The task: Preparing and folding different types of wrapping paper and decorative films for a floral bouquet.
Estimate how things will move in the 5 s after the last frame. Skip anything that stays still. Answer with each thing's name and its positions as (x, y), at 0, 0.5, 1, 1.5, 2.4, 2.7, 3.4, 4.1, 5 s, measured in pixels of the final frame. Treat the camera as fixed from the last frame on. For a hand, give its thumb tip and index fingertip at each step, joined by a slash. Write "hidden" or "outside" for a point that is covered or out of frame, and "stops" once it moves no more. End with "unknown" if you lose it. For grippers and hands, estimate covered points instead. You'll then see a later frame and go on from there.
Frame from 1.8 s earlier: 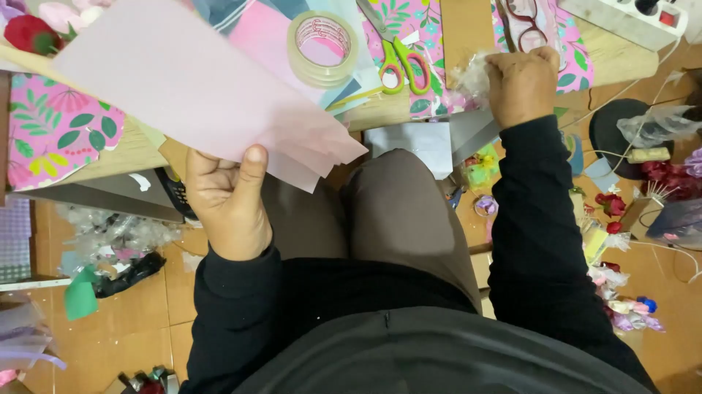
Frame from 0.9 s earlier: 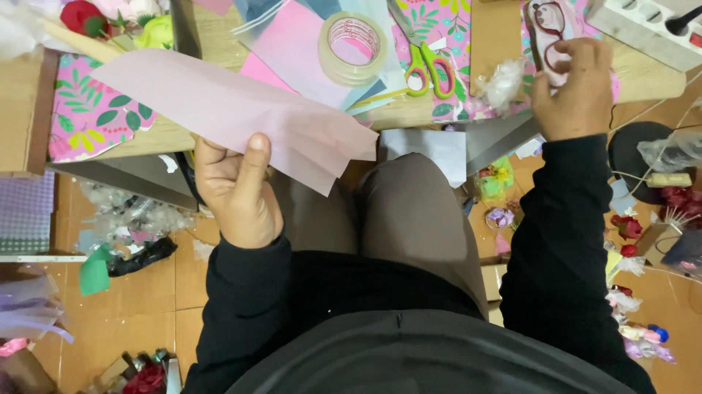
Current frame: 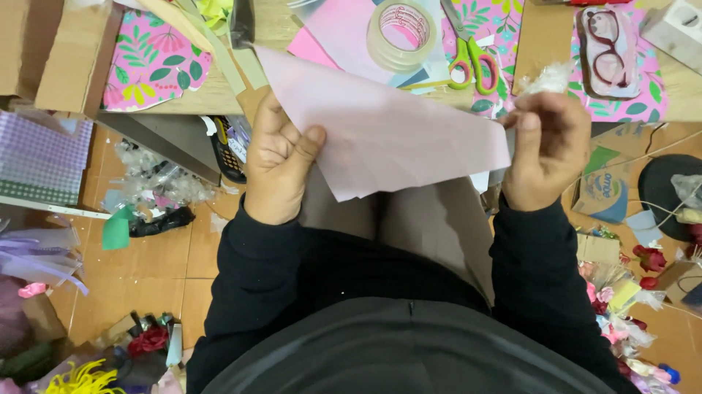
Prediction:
pale pink translucent wrapping sheet: (378, 129) (371, 90) outside outside (340, 13) (332, 23) stops
roll of clear tape: (401, 34) hidden hidden hidden (387, 39) (379, 39) (414, 36) stops
green-handled scissors: (466, 46) (466, 46) (466, 46) (466, 46) (466, 46) (466, 46) (465, 44) (525, 57) (437, 189)
flower bouquet with cardboard base: (244, 79) (244, 79) (244, 79) (244, 79) (244, 79) (234, 66) (265, 76) (357, 102) (372, 94)
dark brown translucent wrapping sheet: (242, 22) (242, 22) (242, 22) (242, 22) (242, 22) (242, 22) outside outside (425, 22)
pale green wrapping sheet: (236, 66) (236, 66) (236, 66) (236, 66) (236, 66) (229, 59) (256, 56) (359, 84) (376, 104)
cream wrapping sheet: (175, 22) (175, 22) (175, 22) (175, 22) (175, 22) (175, 22) outside outside (352, 14)
left hand: (311, 128)/(291, 83) (304, 136)/(283, 83) (324, 69)/(264, 31) (340, 77)/(325, 24) (348, 93)/(335, 42) (283, 99)/(233, 65) (304, 97)/(231, 63) (386, 137)/(315, 70) (396, 143)/(333, 77)
right hand: (531, 114)/(542, 94) (442, 116)/(461, 80) (423, 68)/(418, 47) (421, 74)/(423, 36) (412, 89)/(404, 59) (410, 98)/(412, 66) (466, 73)/(491, 77) (489, 105)/(501, 90) (472, 255)/(424, 226)

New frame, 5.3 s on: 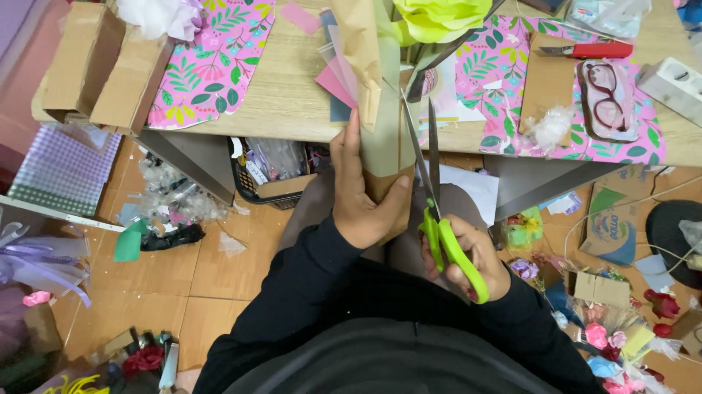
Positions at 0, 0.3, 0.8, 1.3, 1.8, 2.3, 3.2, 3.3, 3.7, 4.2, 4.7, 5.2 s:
green-handled scissors: (433, 210) (436, 204) (441, 197) (442, 195) (491, 101) (517, 108) (517, 108) (517, 108) (517, 108) hidden hidden hidden
flower bouquet with cardboard base: (386, 126) (394, 133) (398, 129) (366, 115) (342, 121) (407, 134) (434, 135) (439, 136) (446, 145) (452, 150) stops
dark brown translucent wrapping sheet: (433, 63) (454, 51) (485, 49) (415, 42) (357, 36) (512, 21) (557, 37) (564, 41) (589, 50) (604, 59) (604, 60) (590, 63)
pale green wrapping sheet: (388, 134) (394, 135) (400, 134) (367, 134) (334, 105) (404, 141) (426, 163) (432, 164) (436, 172) (442, 172) (442, 173) (445, 179)
cream wrapping sheet: (360, 55) (368, 57) (390, 59) (380, 57) (292, 38) (393, 57) (449, 67) (460, 69) (463, 75) (462, 75) (461, 76) (475, 86)
left hand: (406, 176)/(349, 109) (412, 183)/(361, 115) (411, 184)/(368, 110) (361, 159)/(339, 98) (360, 155)/(301, 94) (419, 186)/(375, 121) (428, 195)/(402, 132) (428, 194)/(405, 132) (434, 201)/(410, 136) (446, 211)/(419, 141) (446, 209)/(420, 144) (445, 211)/(422, 151)
right hand: (452, 273)/(423, 240) (449, 263)/(430, 237) (448, 246)/(443, 236) (450, 241)/(450, 233) (495, 129)/(505, 131) (446, 124)/(473, 104) (465, 121)/(459, 123) (477, 127)/(464, 133) (472, 142)/(491, 126) (477, 136)/(491, 117) (483, 131)/(494, 110) (494, 124)/(486, 114)

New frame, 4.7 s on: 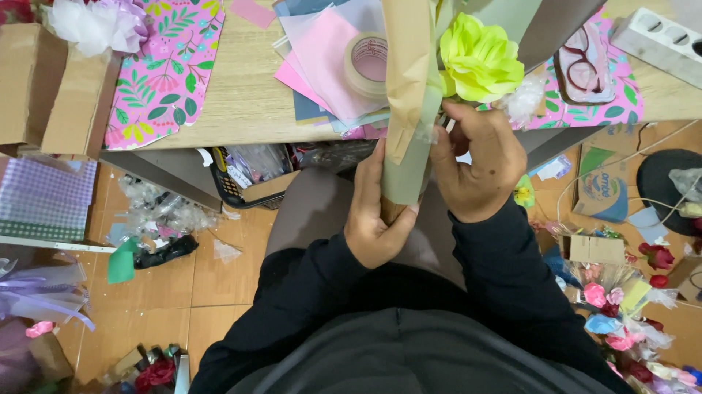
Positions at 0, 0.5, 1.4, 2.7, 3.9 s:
flower bouquet with cardboard base: (409, 142) (411, 144) (385, 153) (215, 97) (134, 100)
dark brown translucent wrapping sheet: (554, 31) (540, 36) hidden hidden (527, 65)
pale green wrapping sheet: (408, 166) (412, 172) (453, 106) (537, 63) (311, 76)
cream wrapping sheet: (408, 66) (423, 74) (348, 51) (497, 44) (423, 30)
left hand: (417, 203)/(380, 140) (418, 204)/(384, 146) (407, 207)/(355, 144) (250, 113)/(182, 72) (429, 204)/(390, 128)
right hand: (439, 120)/(446, 97) (449, 112)/(442, 102) (538, 142)/(477, 99) (521, 119)/(559, 87) (413, 197)/(421, 170)

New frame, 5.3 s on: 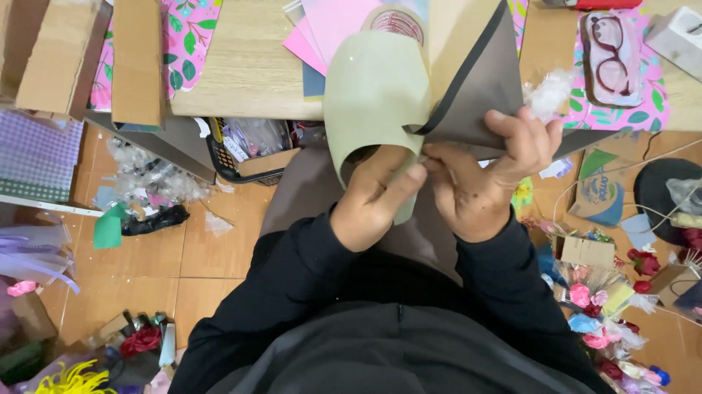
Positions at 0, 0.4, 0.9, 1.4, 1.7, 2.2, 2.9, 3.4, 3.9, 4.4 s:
dark brown translucent wrapping sheet: (483, 93) (481, 104) (508, 92) (660, 81) (661, 86) (588, 95) (453, 161) (395, 157) (404, 197) (360, 98)
pale green wrapping sheet: (375, 104) (383, 161) (379, 181) (262, 121) (242, 72) (238, 38) stops
cream wrapping sheet: (455, 44) (443, 59) (422, 82) (256, 53) (220, 20) (268, 2) stops
left hand: (416, 176)/(422, 170) (369, 146)/(371, 118) (321, 134)/(336, 116) (183, 103)/(191, 86) (139, 45)/(133, 17) (225, 66)/(152, 26) (428, 153)/(418, 144) (364, 113)/(362, 121) (385, 135)/(381, 142) (432, 174)/(435, 139)
right hand: (426, 157)/(432, 148) (442, 158)/(453, 157) (509, 149)/(514, 157) (696, 151)/(664, 164) (692, 156)/outside (592, 144)/(599, 137) (517, 153)/(502, 153) (522, 133)/(521, 112) (465, 147)/(475, 142) (447, 152)/(454, 154)

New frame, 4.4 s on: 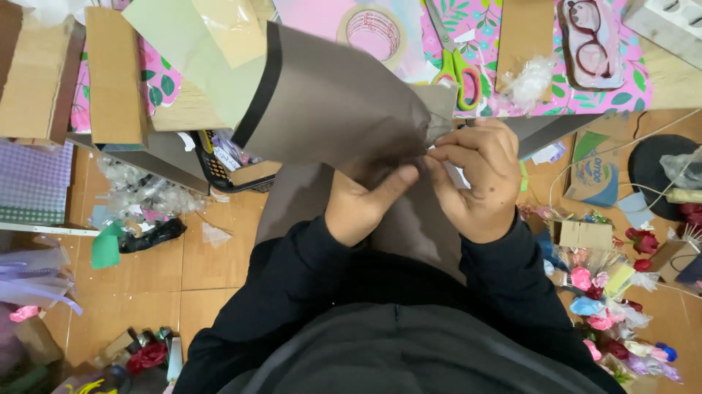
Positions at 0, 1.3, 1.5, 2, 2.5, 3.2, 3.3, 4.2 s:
dark brown translucent wrapping sheet: (335, 104) (255, 75) (248, 79) (297, 84) (323, 94) (330, 113) (326, 113) (359, 121)
left hand: (412, 174)/(412, 140) (272, 132)/(275, 111) (269, 134)/(274, 115) (302, 145)/(310, 121) (317, 150)/(331, 132) (377, 148)/(377, 172) (370, 144)/(369, 176) (398, 180)/(391, 179)
right hand: (426, 152)/(433, 153) (524, 99)/(522, 93) (527, 93)/(534, 89) (488, 103)/(496, 74) (429, 123)/(437, 109) (423, 145)/(410, 130) (416, 153)/(436, 113) (531, 99)/(530, 113)

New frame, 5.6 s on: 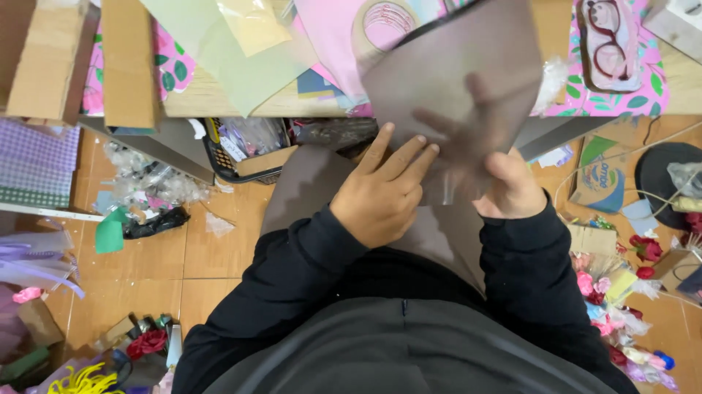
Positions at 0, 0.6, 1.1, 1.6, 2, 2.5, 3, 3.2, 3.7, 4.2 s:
roll of clear tape: (384, 30) (384, 30) (412, 8) outside outside (391, 34) (391, 30) (396, 35) (396, 35) hidden
dark brown translucent wrapping sheet: (458, 93) (324, 50) outside outside outside outside outside outside outside hidden
pale green wrapping sheet: (228, 55) (228, 55) (228, 55) (228, 55) (228, 55) (228, 55) (243, 52) (227, 50) (267, 95) (362, 100)
cream wrapping sheet: (253, 24) (253, 24) (253, 24) (253, 24) (253, 24) (253, 24) outside outside (217, 53) (456, 76)
left hand: (414, 196)/(416, 178) (406, 194)/(374, 86) (319, 48)/(294, 1) (334, 69)/(301, 32) (331, 71)/(303, 28) (291, 67)/(215, 42) (211, 49)/(136, 19) (178, 47)/(93, 11) (245, 97)/(141, 42) (351, 122)/(324, 57)
right hand: (490, 164)/(470, 88) (429, 174)/(372, 101) (401, 104)/(399, 65) (406, 73)/(423, 52) (432, 34)/(451, 9) (394, 82)/(389, 41) (383, 86)/(374, 53) (349, 110)/(346, 66) (426, 71)/(423, 38) (421, 105)/(392, 100)

